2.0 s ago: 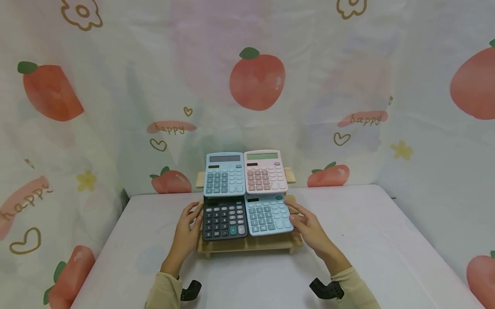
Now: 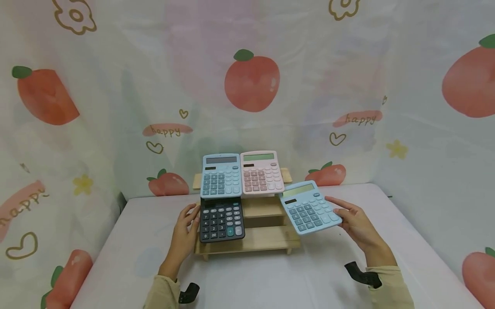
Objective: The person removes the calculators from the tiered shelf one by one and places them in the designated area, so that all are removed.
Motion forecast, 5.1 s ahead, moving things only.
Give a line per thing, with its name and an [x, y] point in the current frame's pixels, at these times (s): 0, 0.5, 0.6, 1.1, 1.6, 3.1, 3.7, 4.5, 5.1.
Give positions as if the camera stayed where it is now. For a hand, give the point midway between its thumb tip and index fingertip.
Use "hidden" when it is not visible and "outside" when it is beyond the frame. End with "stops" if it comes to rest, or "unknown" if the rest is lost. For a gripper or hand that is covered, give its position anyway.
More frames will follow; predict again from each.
light blue calculator: [309, 207] [319, 201] [320, 200] [320, 199] [314, 205] [312, 211] stops
right hand: [335, 201] [346, 199] [347, 199] [347, 201] [341, 205] [340, 209] [341, 207] [342, 203] [340, 199]

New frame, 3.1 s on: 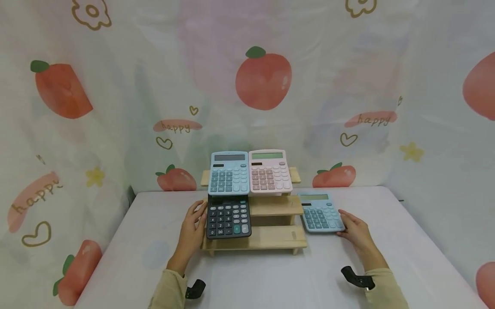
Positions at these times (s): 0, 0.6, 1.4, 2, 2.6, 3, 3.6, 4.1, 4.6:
right hand: [348, 211] [350, 209] [351, 206] [349, 202] [338, 199] [323, 201] [300, 209] [279, 221] [269, 219]

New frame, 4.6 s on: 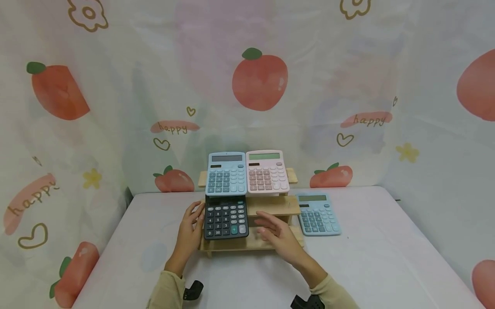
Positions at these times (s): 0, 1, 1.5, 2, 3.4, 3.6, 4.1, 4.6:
black calculator: [226, 216] [226, 216] [226, 216] [231, 219] [248, 223] [253, 219] [274, 203] [293, 192]
right hand: [266, 220] [254, 215] [255, 214] [260, 217] [277, 218] [283, 215] [306, 203] [324, 195]

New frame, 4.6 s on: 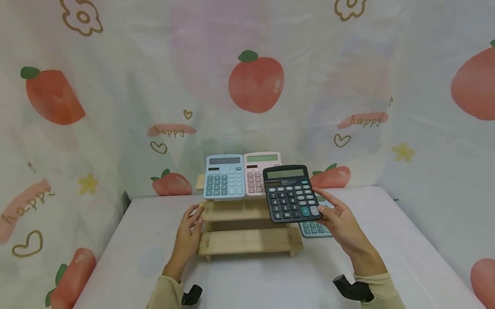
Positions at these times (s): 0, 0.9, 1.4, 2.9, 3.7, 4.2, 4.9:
black calculator: [292, 194] [314, 190] [330, 189] [349, 201] [352, 208] stops
right hand: [323, 196] [346, 192] [363, 191] [383, 206] [383, 212] [385, 213] [388, 213]

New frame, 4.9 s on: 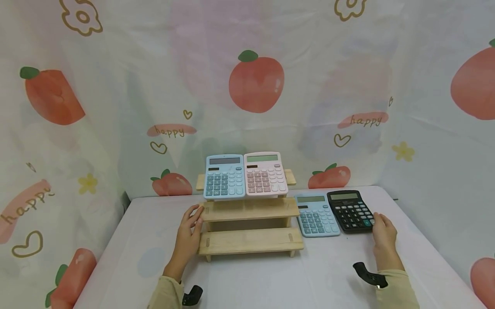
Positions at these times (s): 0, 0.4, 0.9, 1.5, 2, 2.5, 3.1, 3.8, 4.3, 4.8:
right hand: [388, 213] [390, 213] [389, 209] [377, 200] [362, 195] [346, 195] [327, 196] [304, 189] [295, 183] [291, 180]

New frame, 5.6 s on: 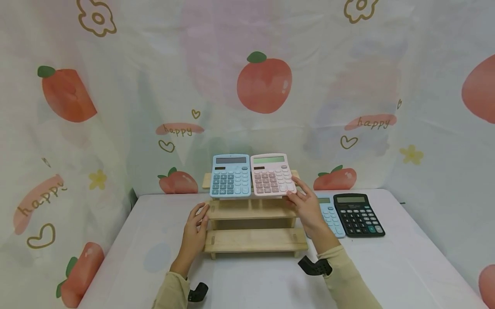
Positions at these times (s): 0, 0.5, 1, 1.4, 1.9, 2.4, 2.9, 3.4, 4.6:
pink calculator: [272, 174] [278, 174] [284, 176] [290, 178] [295, 184] [303, 192] [313, 206] [322, 216] [338, 245]
right hand: [298, 183] [306, 184] [312, 186] [319, 189] [325, 193] [335, 202] [344, 215] [354, 227] [369, 256]

